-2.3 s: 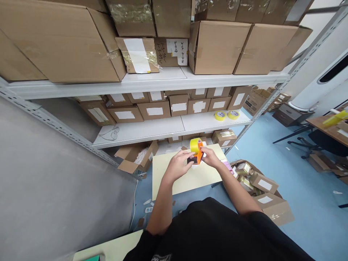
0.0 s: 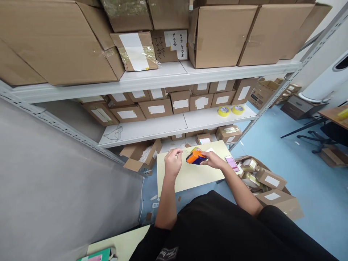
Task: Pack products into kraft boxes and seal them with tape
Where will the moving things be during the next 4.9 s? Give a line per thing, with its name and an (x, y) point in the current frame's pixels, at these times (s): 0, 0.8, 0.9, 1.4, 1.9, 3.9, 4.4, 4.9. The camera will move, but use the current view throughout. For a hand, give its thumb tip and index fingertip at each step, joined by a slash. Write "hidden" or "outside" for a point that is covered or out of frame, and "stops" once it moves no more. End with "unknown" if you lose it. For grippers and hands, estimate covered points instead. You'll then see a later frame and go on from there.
orange and blue tape dispenser: (196, 157) (204, 140) (204, 138) (208, 120) (203, 116) hidden hidden hidden
green and pink product box: hidden hidden hidden hidden (167, 246) outside outside outside
left hand: (179, 152)/(182, 152) (204, 150)/(204, 139) (206, 148)/(206, 137) (206, 145)/(206, 137) (197, 150)/(195, 144) outside outside outside
right hand: (200, 164)/(198, 159) (206, 145)/(206, 140) (207, 142)/(208, 137) (211, 123)/(209, 118) (205, 117)/(203, 112) outside outside (138, 257)/(128, 251)

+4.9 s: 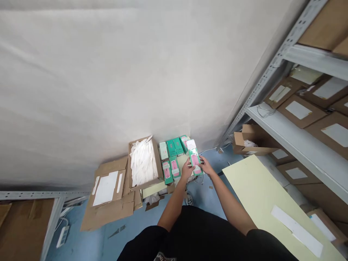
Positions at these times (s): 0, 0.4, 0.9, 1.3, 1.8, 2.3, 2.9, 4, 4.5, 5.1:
green and pink product box: (195, 159) (236, 165) (316, 207) (312, 202) (273, 181) (270, 185) (267, 183) (270, 184) stops
pale green tumbler: hidden hidden hidden hidden hidden (265, 186) (260, 183) (267, 184) (270, 183) (279, 183)
left hand: (197, 166)/(190, 156) (227, 170)/(221, 156) (284, 200)/(280, 181) (289, 198)/(284, 186) (263, 189)/(264, 176) (258, 186)/(268, 178) (262, 177)/(260, 174) (263, 187)/(272, 180) stops
right hand: (198, 164)/(198, 156) (232, 170)/(232, 159) (293, 204)/(296, 193) (293, 206)/(301, 199) (265, 190)/(270, 186) (263, 187)/(273, 189) (269, 183)/(271, 181) (264, 188)/(269, 184) (268, 186)/(271, 184) (276, 185)/(285, 185)

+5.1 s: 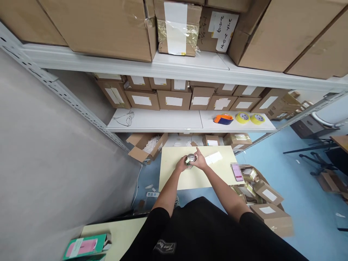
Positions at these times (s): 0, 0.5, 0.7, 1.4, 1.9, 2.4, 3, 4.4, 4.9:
pale green tumbler: (191, 159) (201, 149) (204, 153) (202, 149) (204, 144) (205, 144) (203, 147) (187, 153) (189, 156)
left hand: (190, 168)/(188, 157) (190, 167)/(185, 155) (187, 159)/(183, 151) (206, 145)/(202, 139) (209, 142)/(193, 128) (210, 140)/(193, 126) (210, 143)/(195, 128) (189, 148)/(181, 141) (191, 155)/(186, 147)
right hand: (191, 162)/(193, 156) (204, 145)/(208, 141) (206, 146)/(211, 142) (204, 159)/(204, 140) (204, 154)/(212, 136) (205, 156)/(213, 136) (204, 158)/(211, 138) (195, 158)/(196, 153) (193, 157)/(195, 161)

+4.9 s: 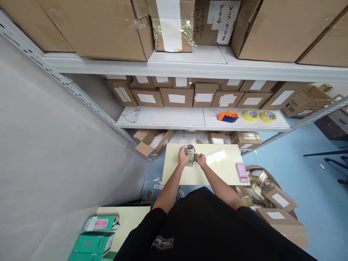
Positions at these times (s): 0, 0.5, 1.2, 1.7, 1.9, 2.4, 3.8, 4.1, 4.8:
green and pink product box: (190, 159) (191, 158) (192, 159) (190, 160) (190, 159) (191, 160) (186, 157) (172, 151) (173, 150)
left hand: (192, 152)/(188, 144) (192, 161)/(190, 156) (191, 159)/(190, 158) (190, 159)/(188, 153) (189, 164)/(189, 158) (190, 164)/(190, 159) (183, 157)/(181, 152) (169, 151)/(168, 147) (197, 142)/(197, 135)

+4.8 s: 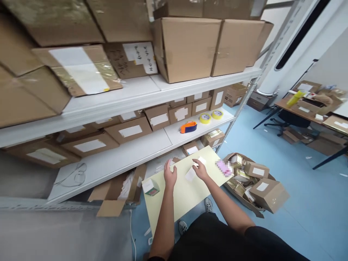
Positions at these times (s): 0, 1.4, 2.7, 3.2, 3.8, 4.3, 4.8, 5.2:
orange and blue tape dispenser: (188, 128) (191, 145) (216, 174) stops
left hand: (174, 166)/(171, 159) (175, 167)/(171, 160) (187, 186)/(182, 181) (180, 234)/(168, 231) outside unknown
right hand: (193, 166)/(191, 160) (196, 150)/(194, 147) (213, 168)/(211, 164) (194, 182)/(188, 176) outside unknown

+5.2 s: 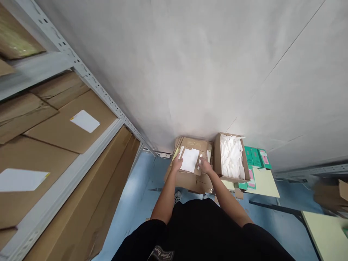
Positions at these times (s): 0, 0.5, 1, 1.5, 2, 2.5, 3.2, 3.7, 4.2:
kraft box with white labels: (190, 159) (185, 161) (185, 161) (192, 151) (242, 170) outside outside outside outside
left hand: (183, 158)/(181, 153) (176, 161)/(177, 157) (173, 164)/(173, 157) (180, 156)/(185, 146) (221, 168)/(224, 153) (310, 234)/(316, 219) outside outside outside
right hand: (198, 164)/(198, 157) (190, 172)/(190, 164) (194, 170)/(198, 166) (199, 164)/(204, 157) (259, 197)/(264, 188) outside outside outside outside

